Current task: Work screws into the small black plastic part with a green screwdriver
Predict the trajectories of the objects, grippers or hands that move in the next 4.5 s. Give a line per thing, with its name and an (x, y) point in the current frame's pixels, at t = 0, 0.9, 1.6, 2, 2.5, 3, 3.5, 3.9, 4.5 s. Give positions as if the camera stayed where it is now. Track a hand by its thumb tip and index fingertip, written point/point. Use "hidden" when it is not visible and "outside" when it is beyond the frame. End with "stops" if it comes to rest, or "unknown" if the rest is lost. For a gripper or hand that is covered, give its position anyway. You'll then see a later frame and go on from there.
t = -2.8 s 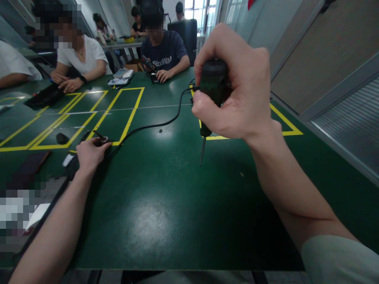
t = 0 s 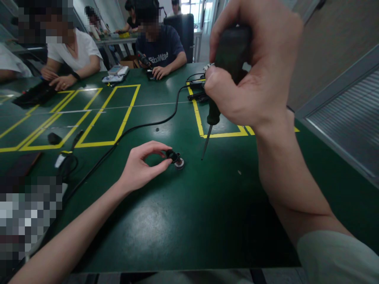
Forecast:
round metal base with post: (179, 162) (179, 162) (179, 162) (179, 162) (179, 162) (182, 162) (145, 143) (98, 140) (99, 140)
small black plastic part: (172, 155) (179, 153) (180, 158) (180, 158) (180, 158) (179, 159) (142, 141) (94, 139) (94, 139)
left hand: (170, 160)/(171, 152) (178, 159)/(182, 150) (180, 162)/(183, 156) (179, 163)/(183, 156) (179, 162)/(183, 157) (183, 169)/(184, 155) (150, 150)/(145, 140) (108, 141)/(98, 138) unknown
right hand: (208, 79)/(220, 67) (209, 79)/(221, 67) (210, 73)/(207, 69) (208, 76)/(202, 66) (209, 72)/(201, 67) (210, 75)/(210, 70) (211, 73)/(206, 68) (207, 78)/(201, 68) (205, 81)/(213, 68)

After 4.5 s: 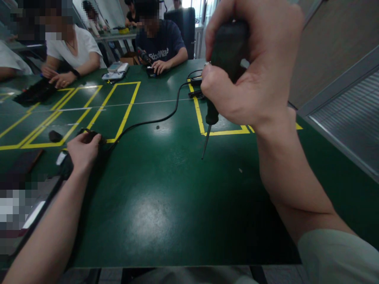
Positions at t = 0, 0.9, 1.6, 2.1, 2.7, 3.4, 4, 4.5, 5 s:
green screwdriver: (220, 80) (220, 81) (224, 78) (196, 88) (194, 95) (188, 94) (181, 93) (177, 93) (187, 98)
round metal base with post: (97, 138) (97, 138) (178, 160) (179, 160) (179, 160) (179, 160) (179, 158) (176, 154) (176, 154)
small black plastic part: (93, 137) (93, 137) (175, 160) (177, 161) (176, 161) (176, 161) (176, 159) (173, 156) (173, 156)
right hand: (199, 77)/(210, 63) (199, 68)/(199, 60) unknown

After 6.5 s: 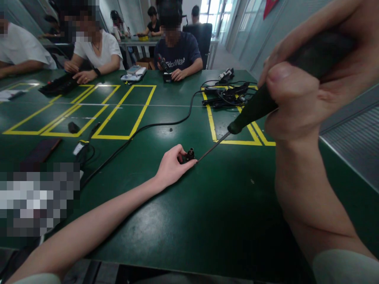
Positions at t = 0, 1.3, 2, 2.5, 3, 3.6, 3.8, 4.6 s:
green screwdriver: (269, 95) (251, 96) (247, 91) (257, 95) (271, 97) (263, 98) (254, 100) (236, 90)
left hand: (196, 161)/(184, 160) (200, 163)/(197, 156) (198, 162)/(198, 157) (201, 163)/(198, 158) (198, 163)/(182, 158) (198, 164)/(197, 158) stops
right hand: (282, 64)/(260, 74) (227, 103)/(235, 87) (238, 98)/(226, 71) (223, 119)/(240, 86) (274, 56)/(251, 78) (256, 68)/(247, 85) (246, 73)/(239, 89) (246, 88)/(220, 64)

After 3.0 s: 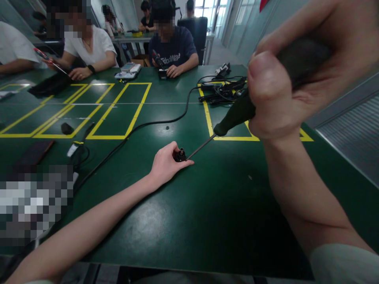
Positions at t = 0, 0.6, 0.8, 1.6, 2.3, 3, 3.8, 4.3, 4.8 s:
green screwdriver: (258, 96) (250, 97) (242, 100) (222, 90) (225, 93) (223, 89) (228, 90) (226, 87) (225, 87)
left hand: (194, 162)/(177, 157) (193, 163)/(192, 157) (194, 164)/(191, 158) (195, 164)/(191, 159) (195, 163)/(191, 158) (192, 165)/(191, 158) (191, 162)/(181, 157) stops
right hand: (257, 53)/(238, 77) (240, 66)/(235, 84) (232, 71)/(227, 88) (232, 88)/(204, 63) (247, 81)/(208, 80) (216, 98)/(202, 66) (219, 84)/(207, 67) (227, 84)/(204, 56) (233, 82)/(202, 45)

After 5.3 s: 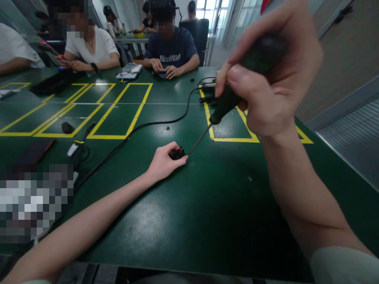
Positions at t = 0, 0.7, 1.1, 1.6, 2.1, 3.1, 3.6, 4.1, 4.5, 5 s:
green screwdriver: (234, 88) (232, 87) (223, 91) (218, 93) (215, 94) (214, 91) (227, 81) (232, 81) (241, 77) (246, 73)
small black plastic part: (177, 153) (177, 152) (179, 152) (178, 151) (177, 150) (177, 150) (177, 150) (180, 148) (181, 147) (167, 135)
left hand: (187, 157)/(179, 159) (187, 160)/(186, 153) (189, 159)/(186, 153) (189, 159)/(185, 152) (188, 158)/(184, 151) (187, 155)/(185, 150) (189, 157)/(185, 148) (182, 153)/(182, 146) (183, 149)/(182, 144) (169, 137)/(166, 132)
right hand: (228, 73)/(228, 68) (227, 78)/(225, 72) (212, 88)/(217, 76) (228, 75)/(209, 73) (206, 93)/(200, 75) (195, 87)/(211, 82) (212, 65)/(230, 69) (217, 67)/(235, 70) (226, 58)/(243, 65) (224, 60)/(251, 63)

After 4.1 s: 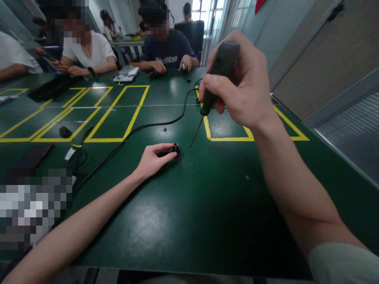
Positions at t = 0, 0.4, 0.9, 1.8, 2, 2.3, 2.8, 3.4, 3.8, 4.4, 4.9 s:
green screwdriver: (213, 87) (220, 83) (224, 79) (234, 82) (237, 82) (233, 86) (234, 84) (238, 82) (239, 81) (240, 81) (236, 84)
round metal base with post: (176, 152) (177, 152) (177, 152) (177, 152) (177, 152) (177, 151) (145, 134) (107, 134) stops
small black plastic part: (175, 149) (176, 148) (162, 138) (164, 155) (163, 154) (167, 152) (136, 137) (100, 136) (97, 136) (89, 136) (79, 124)
left hand: (177, 154)/(177, 147) (177, 151)/(177, 145) (163, 139)/(160, 134) (175, 170)/(174, 148) (177, 167)/(173, 152) (181, 161)/(172, 155) (151, 139)/(144, 140) (116, 135)/(102, 138) (115, 137)/(102, 140) (98, 139)/(96, 141) (90, 124)/(87, 115)
right hand: (195, 75)/(217, 75) (201, 68)/(223, 71) (201, 69)/(230, 70) (210, 59)/(232, 69) (216, 61)/(239, 67) (212, 69)/(231, 71) (211, 68)/(233, 70) (216, 65)/(240, 68) (222, 61)/(239, 63) (222, 64)/(243, 66) (221, 67)/(242, 70)

